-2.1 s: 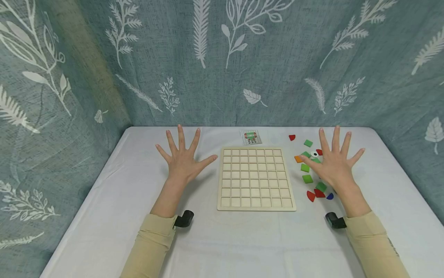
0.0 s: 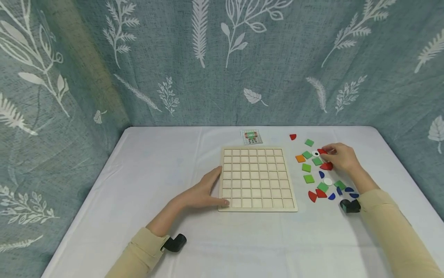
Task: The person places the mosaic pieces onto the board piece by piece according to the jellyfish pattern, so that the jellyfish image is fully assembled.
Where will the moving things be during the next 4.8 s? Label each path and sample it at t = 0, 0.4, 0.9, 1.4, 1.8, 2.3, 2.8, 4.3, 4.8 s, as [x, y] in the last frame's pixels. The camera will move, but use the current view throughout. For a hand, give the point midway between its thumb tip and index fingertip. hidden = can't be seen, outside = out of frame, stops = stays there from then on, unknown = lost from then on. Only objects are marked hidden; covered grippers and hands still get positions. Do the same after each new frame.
red quarter-circle tile: [322, 151] [322, 148] [280, 155] [271, 158] stops
green square tile: [307, 155] [307, 155] [307, 155] [307, 155] [307, 155] [306, 154] [306, 154] [263, 159] [263, 159]
right hand: [311, 152] [308, 149] [269, 155] [260, 159] [264, 154] [294, 152] [294, 153] [264, 154] [291, 157]

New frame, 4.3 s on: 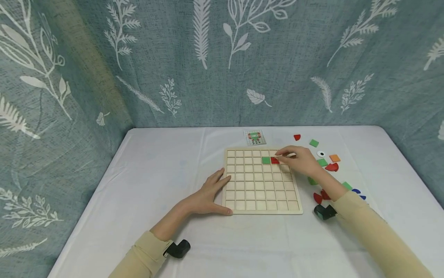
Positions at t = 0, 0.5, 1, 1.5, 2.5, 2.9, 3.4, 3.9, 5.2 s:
green square tile: [323, 163] [323, 163] [323, 163] [318, 162] [261, 161] [257, 161] stops
green square tile: [314, 143] [314, 143] [314, 143] [314, 143] [314, 143] [314, 143] [314, 143] [315, 143] [280, 148]
right hand: [267, 155] [295, 158] [312, 159] [308, 161] [252, 161] [249, 162] [272, 148] [304, 142] [271, 148]

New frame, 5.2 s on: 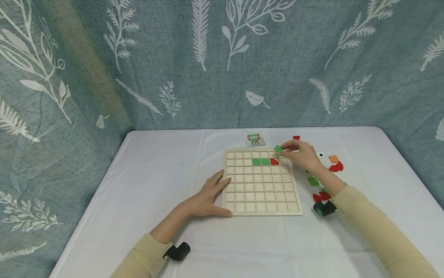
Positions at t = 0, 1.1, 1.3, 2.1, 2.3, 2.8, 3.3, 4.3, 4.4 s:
green square tile: [279, 149] [249, 162] stops
red quarter-circle tile: [296, 137] [296, 137] [296, 137] [296, 138] [296, 139] [295, 139] [296, 148] [280, 148] [270, 150]
right hand: [270, 149] [239, 163] [239, 163] [268, 143] [281, 140] [283, 140] [283, 147] [269, 147] [260, 149]

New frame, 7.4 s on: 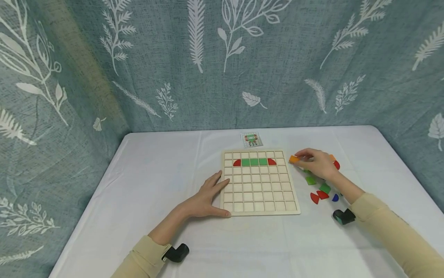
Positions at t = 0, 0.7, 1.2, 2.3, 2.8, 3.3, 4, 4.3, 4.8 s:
orange square tile: [294, 159] [273, 169] stops
red quarter-circle tile: [337, 164] [337, 164] [337, 164] [337, 164] [336, 165] [335, 165] [334, 168] [334, 167] [325, 164]
right hand: [283, 160] [265, 169] [280, 163] [299, 179] [315, 167] [322, 165] [324, 167] [321, 168] [311, 165]

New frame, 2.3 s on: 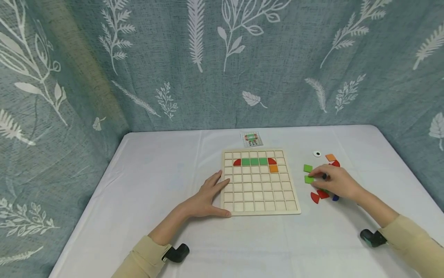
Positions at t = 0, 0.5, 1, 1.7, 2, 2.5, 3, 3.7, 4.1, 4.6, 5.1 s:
red quarter-circle tile: [336, 164] [336, 164] [336, 164] [334, 167] [334, 167] [325, 164] [283, 174] [273, 177] stops
right hand: [299, 179] [316, 166] [323, 164] [324, 167] [321, 168] [311, 165] [271, 175] [263, 176] stops

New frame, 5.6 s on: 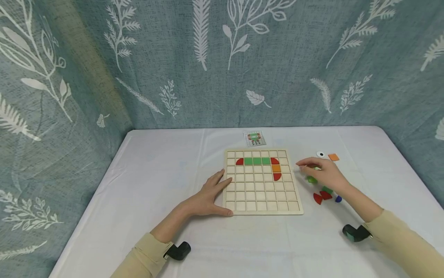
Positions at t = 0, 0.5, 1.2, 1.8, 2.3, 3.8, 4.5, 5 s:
lime green square tile: [312, 169] [312, 169] [297, 167] [269, 177] stops
lime green square tile: [312, 180] [312, 180] [312, 180] [312, 180] [312, 180] [296, 173] [259, 177] [259, 177]
right hand: [288, 164] [307, 166] [286, 167] [260, 177] [262, 176] [286, 174] [252, 177] [257, 175]

